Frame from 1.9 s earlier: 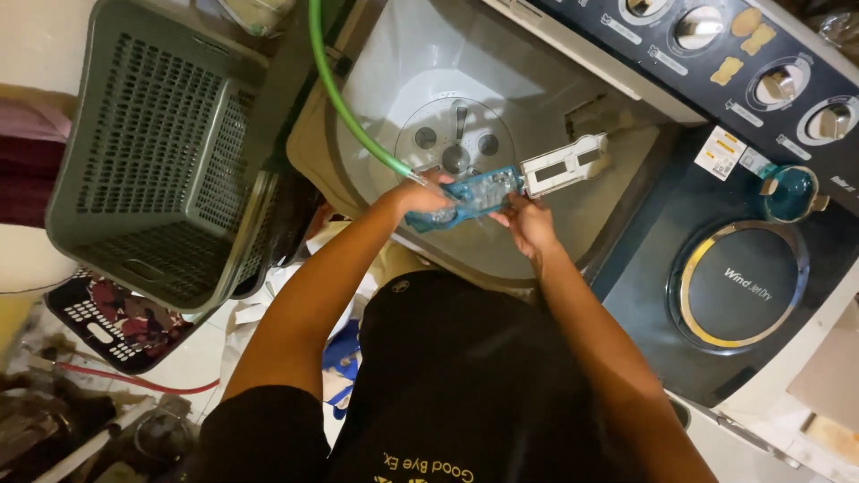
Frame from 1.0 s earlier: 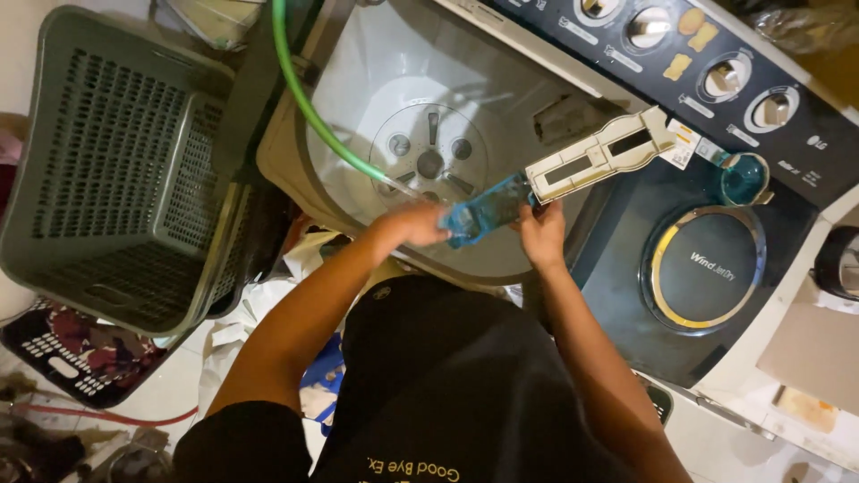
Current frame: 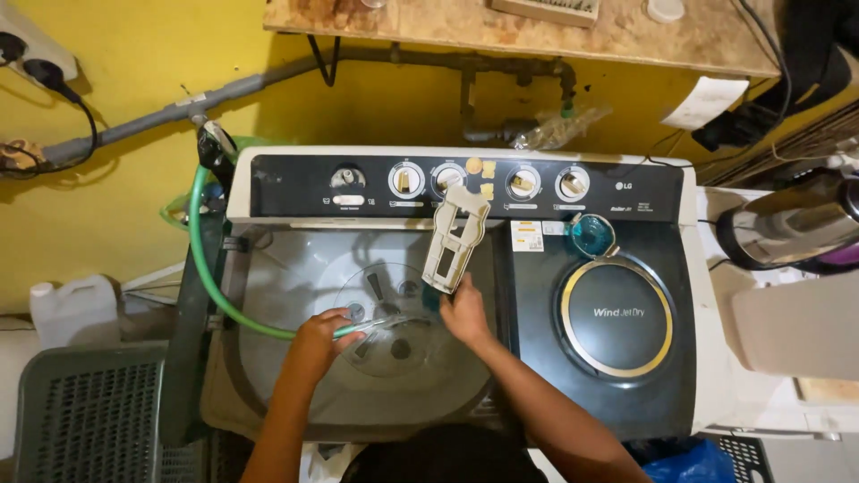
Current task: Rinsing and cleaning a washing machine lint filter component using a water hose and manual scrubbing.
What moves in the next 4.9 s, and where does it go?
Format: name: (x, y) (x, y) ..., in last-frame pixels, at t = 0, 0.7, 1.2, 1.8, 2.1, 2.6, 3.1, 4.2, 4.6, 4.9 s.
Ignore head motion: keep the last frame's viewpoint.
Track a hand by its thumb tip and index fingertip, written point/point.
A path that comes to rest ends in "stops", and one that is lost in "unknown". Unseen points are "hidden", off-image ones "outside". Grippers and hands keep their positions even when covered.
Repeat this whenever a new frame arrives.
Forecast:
blue and cream lint filter: (450, 255) (449, 287) (444, 289) (444, 289) (436, 290) (429, 301) (432, 295) (427, 296) (427, 292) (425, 290)
green water hose: (205, 275) (209, 275) (202, 274) (204, 273) (201, 268) (206, 262) (210, 267) (221, 267) (217, 283) (215, 286)
left hand: (359, 336)/(352, 326) (366, 319)/(350, 317) (354, 326)/(343, 333) (358, 322)/(347, 326) (360, 322)/(344, 330) (364, 319)/(350, 329) (364, 321)/(350, 330) (363, 310)/(354, 321) (357, 317)/(349, 326) (358, 317)/(347, 328)
right hand: (443, 295)/(452, 283) (430, 309)/(434, 295) (431, 311)/(437, 306) (428, 310)/(442, 298) (423, 311)/(439, 300) (422, 324)/(419, 324) (419, 312)/(431, 305) (424, 310)/(425, 300) (413, 314)/(419, 304) (418, 320)/(426, 310)

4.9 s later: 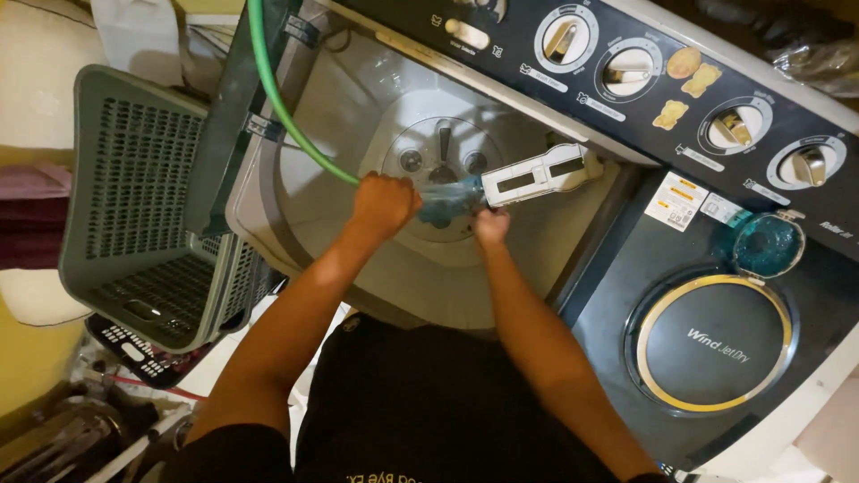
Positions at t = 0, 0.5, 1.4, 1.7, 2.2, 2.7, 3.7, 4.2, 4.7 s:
blue and cream lint filter: (501, 184) (499, 187) (505, 179) (500, 189) (522, 206) (532, 197) (498, 197) (493, 202) (503, 194)
left hand: (417, 194)/(400, 200) (412, 191)/(402, 198) (450, 247)/(449, 241) (444, 222)/(447, 213) (475, 214)/(480, 209) (484, 214)/(491, 208) (466, 215)/(469, 205) (461, 218)/(462, 220) (469, 204)/(466, 212)
right hand: (476, 213)/(490, 206) (470, 210)/(482, 206) (480, 195)/(490, 193) (480, 207)/(477, 211) (480, 211)/(487, 216) (492, 212)/(511, 203) (477, 205)/(465, 217) (473, 209)/(469, 222) (480, 217)/(476, 226)

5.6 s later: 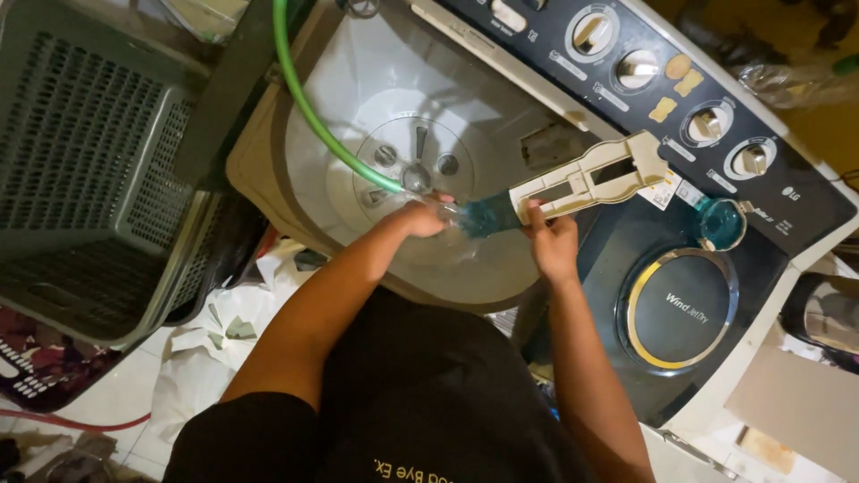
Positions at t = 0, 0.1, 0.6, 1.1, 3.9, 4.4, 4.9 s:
blue and cream lint filter: (544, 196) (546, 194) (526, 194) (453, 244) (471, 254) stops
left hand: (456, 224)/(449, 205) (454, 226)/(439, 213) (475, 269)/(454, 224) (425, 257)/(397, 236) (476, 287)/(443, 278) (473, 284)/(441, 274) (474, 286)/(450, 271)
right hand: (533, 201)/(531, 203) (535, 199)/(534, 202) (518, 201)/(512, 207) (494, 292)/(513, 216) unknown

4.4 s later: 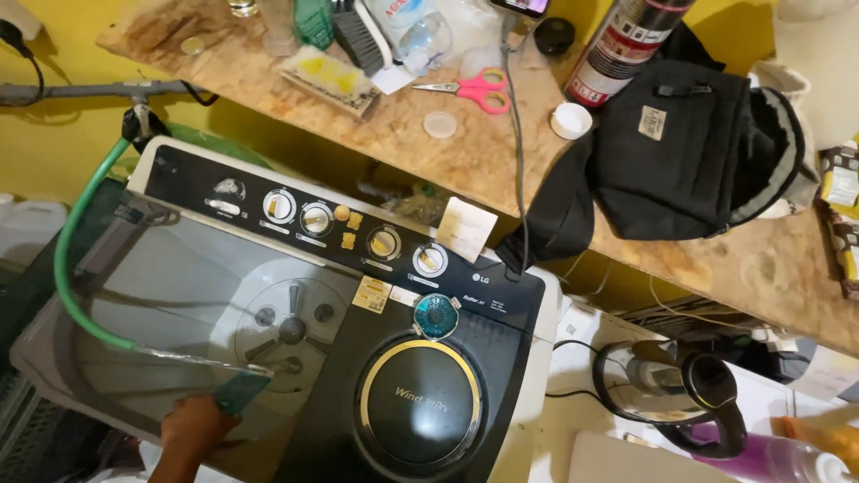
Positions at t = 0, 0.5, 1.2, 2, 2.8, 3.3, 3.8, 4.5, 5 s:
blue and cream lint filter: (243, 389) (238, 387) (254, 365) (235, 357) (301, 347) (290, 355) (289, 350) (318, 349) (293, 343)
green water hose: (62, 262) (62, 262) (62, 262) (62, 262) (62, 262) (62, 262) (40, 243) (55, 234) (46, 244)
left hand: (237, 419)/(213, 415) (235, 420)/(218, 410) (209, 407)/(207, 364) (189, 401)/(203, 386) (241, 384)/(247, 366) (247, 402)/(242, 378) (131, 363)/(135, 337) (187, 338)/(170, 337) (186, 343)/(175, 340)

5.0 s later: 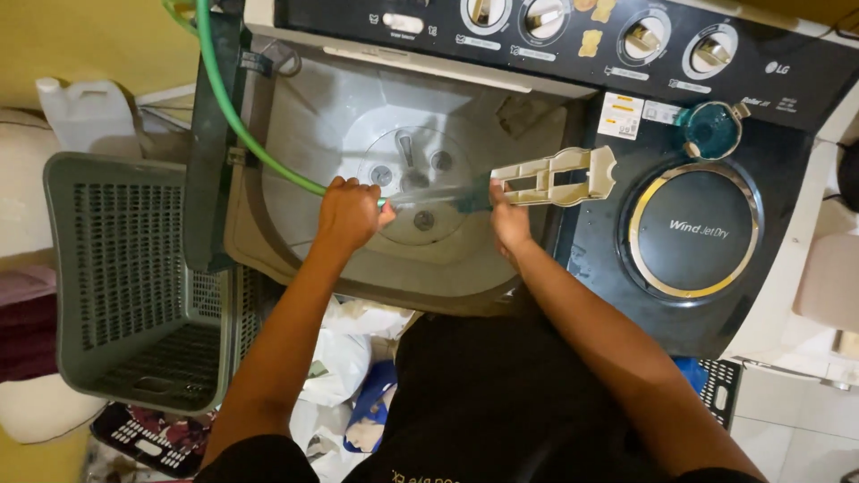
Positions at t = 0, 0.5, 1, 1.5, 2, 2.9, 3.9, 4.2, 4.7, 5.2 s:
blue and cream lint filter: (526, 184) (511, 188) (508, 181) (521, 177) (526, 180) stops
green water hose: (225, 107) (215, 97) (224, 129) (224, 129) (224, 129) (224, 129) (224, 129) (224, 129) (214, 121) (220, 120)
left hand: (388, 204)/(373, 204) (386, 206)/(371, 207) (435, 247)/(434, 237) (447, 238)/(444, 231) unknown
right hand: (485, 178)/(494, 183) (488, 190)/(493, 192) (487, 200)/(490, 184) (507, 176)/(518, 152) (509, 175)/(506, 169) (508, 174)/(509, 174) (498, 180)/(494, 175) (496, 183)/(496, 177) (498, 184)/(499, 183) (500, 185)/(508, 183)

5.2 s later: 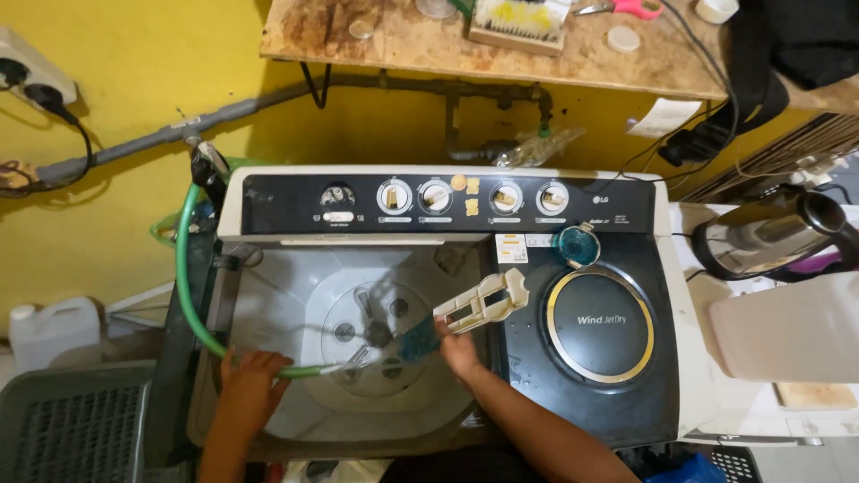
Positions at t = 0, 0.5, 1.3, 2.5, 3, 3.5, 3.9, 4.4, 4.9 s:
blue and cream lint filter: (459, 314) (458, 313) (457, 312) (455, 314) (468, 300) (490, 289) (492, 290) (481, 292) (470, 300)
green water hose: (191, 311) (200, 297) (204, 295) (205, 297) (205, 330) stops
left hand: (287, 379)/(291, 362) (348, 348)/(320, 357) (351, 355)/(338, 355) (349, 362)/(337, 363) (398, 380)/(398, 369) (427, 367)/(408, 361) (404, 358)/(412, 361) (412, 357)/(412, 361) (402, 345)/(410, 346)
right hand: (438, 318)/(448, 315) (437, 318)/(442, 319) (436, 315)/(442, 315) (432, 318)/(434, 317) (446, 308)/(447, 298) (465, 283)/(461, 280) (459, 291)/(467, 290) (451, 297)/(465, 295) (439, 310)/(445, 309)

